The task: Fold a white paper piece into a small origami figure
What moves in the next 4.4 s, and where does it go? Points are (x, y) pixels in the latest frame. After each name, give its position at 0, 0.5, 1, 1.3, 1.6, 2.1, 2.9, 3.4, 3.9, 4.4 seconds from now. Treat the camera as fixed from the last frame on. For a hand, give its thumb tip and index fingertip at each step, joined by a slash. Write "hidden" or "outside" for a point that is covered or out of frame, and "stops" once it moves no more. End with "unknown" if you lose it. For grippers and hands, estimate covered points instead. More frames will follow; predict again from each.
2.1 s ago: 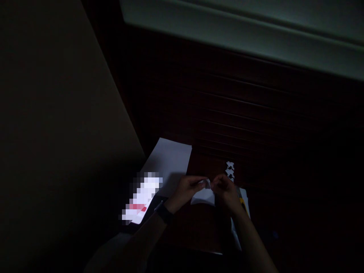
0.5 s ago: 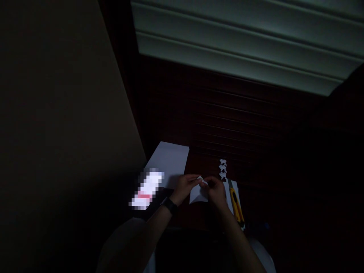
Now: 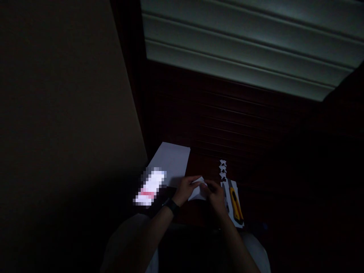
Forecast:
small white folding paper: (197, 190) (201, 185) (203, 184) (203, 184) (201, 184) (201, 185) (201, 187) (202, 188) (201, 186) (199, 184)
left hand: (201, 183)/(203, 176) (201, 180)/(207, 175) (203, 177)/(206, 172) (204, 176)/(206, 173) (203, 175)/(203, 174) (204, 176)/(203, 175) (204, 178)/(203, 178) (204, 179)/(204, 179) (203, 177)/(203, 179) (202, 173)/(203, 176)
right hand: (205, 185)/(204, 181) (208, 179)/(205, 177) (208, 176)/(206, 175) (209, 175)/(208, 173) (206, 173)/(205, 172) (206, 174)/(205, 174) (205, 174)/(204, 175) (205, 175)/(205, 175) (204, 176)/(203, 175) (205, 176)/(205, 178)

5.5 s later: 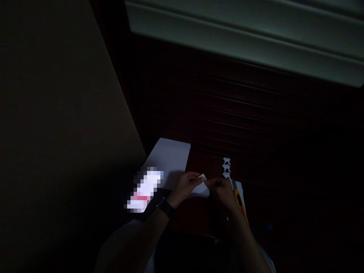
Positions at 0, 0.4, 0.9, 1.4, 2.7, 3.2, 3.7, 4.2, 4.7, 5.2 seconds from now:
small white folding paper: (200, 188) (199, 192) (199, 191) (201, 196) (200, 199) (199, 203) (198, 194) (199, 195) (202, 190) (200, 192)
left hand: (204, 178)/(203, 177) (203, 179)/(203, 182) (203, 179)/(202, 182) (206, 187)/(202, 185) (205, 188)/(204, 190) (206, 191)/(204, 193) (202, 180)/(199, 184) stops
right hand: (208, 182)/(207, 184) (208, 182)/(207, 184) (208, 181)/(206, 184) (208, 180)/(206, 184) (207, 181)/(210, 177) (206, 183)/(214, 179) (205, 184)/(207, 178) (206, 185)/(208, 180) (209, 181)/(210, 177) (208, 181)/(208, 182)

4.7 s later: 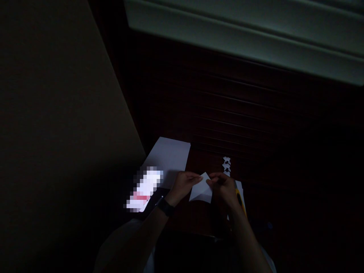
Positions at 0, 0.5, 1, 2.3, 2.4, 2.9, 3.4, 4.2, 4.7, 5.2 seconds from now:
small white folding paper: (202, 190) (201, 192) (203, 193) (202, 167) (202, 169) (205, 178) (203, 178) (208, 179) (203, 177) (202, 179)
left hand: (203, 178)/(202, 179) (203, 180)/(202, 181) (204, 181)/(205, 183) (197, 169)/(197, 165) (198, 170)/(197, 166) (203, 179)/(204, 174) (200, 174)/(204, 169) (204, 179)/(205, 178) (201, 174)/(203, 173) (202, 175)/(203, 174)
right hand: (210, 180)/(211, 176) (208, 181)/(208, 182) (209, 178)/(208, 181) (208, 175)/(207, 170) (211, 175)/(208, 170) (215, 174)/(214, 170) (214, 174)/(214, 170) (216, 175)/(216, 169) (214, 173)/(215, 171) (209, 177)/(207, 176)

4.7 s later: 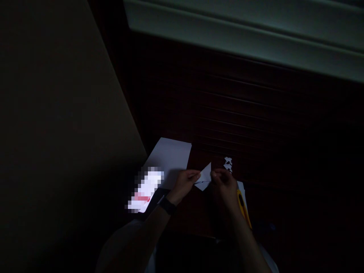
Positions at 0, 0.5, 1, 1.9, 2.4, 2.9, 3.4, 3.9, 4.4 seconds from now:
small white folding paper: (204, 177) (203, 180) (203, 181) (206, 184) (205, 186) (205, 182) (207, 182) (204, 179) (203, 182)
right hand: (215, 174)/(216, 171) (210, 177)/(208, 176) (207, 179)/(203, 177) (208, 179)/(213, 171) (209, 179)/(209, 176) unknown

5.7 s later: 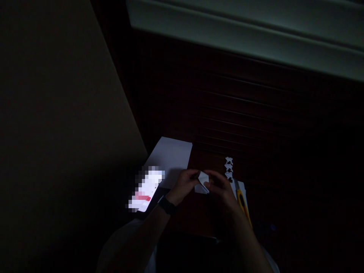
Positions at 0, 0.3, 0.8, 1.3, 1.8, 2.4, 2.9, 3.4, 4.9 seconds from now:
left hand: (204, 181)/(208, 176) (203, 181)/(209, 174) (205, 180)/(208, 174) (207, 179)/(208, 169) (207, 180)/(208, 172) (203, 177)/(209, 173) (203, 177)/(207, 172) (204, 180)/(208, 176) (203, 177)/(203, 170)
right hand: (209, 183)/(208, 172) (208, 183)/(208, 172) (212, 179)/(211, 172) (213, 178)/(213, 171) (213, 178)/(214, 174) (216, 175)/(212, 176) (213, 175)/(212, 176) (210, 178)/(210, 180) (208, 180)/(210, 179)

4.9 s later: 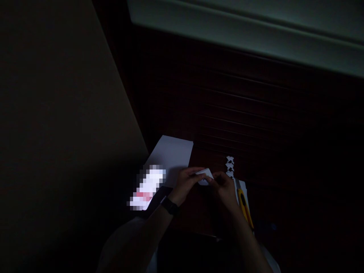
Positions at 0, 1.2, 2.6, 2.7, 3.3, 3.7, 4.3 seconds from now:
small white folding paper: (205, 177) (207, 181) (208, 189) (208, 189) (208, 186) (208, 183) (208, 180)
left hand: (205, 176)/(205, 168) (210, 179)/(212, 176) (209, 183)/(209, 186) (209, 183)/(209, 186) (208, 181)/(208, 181) (210, 185)/(211, 175) (205, 178)/(211, 171)

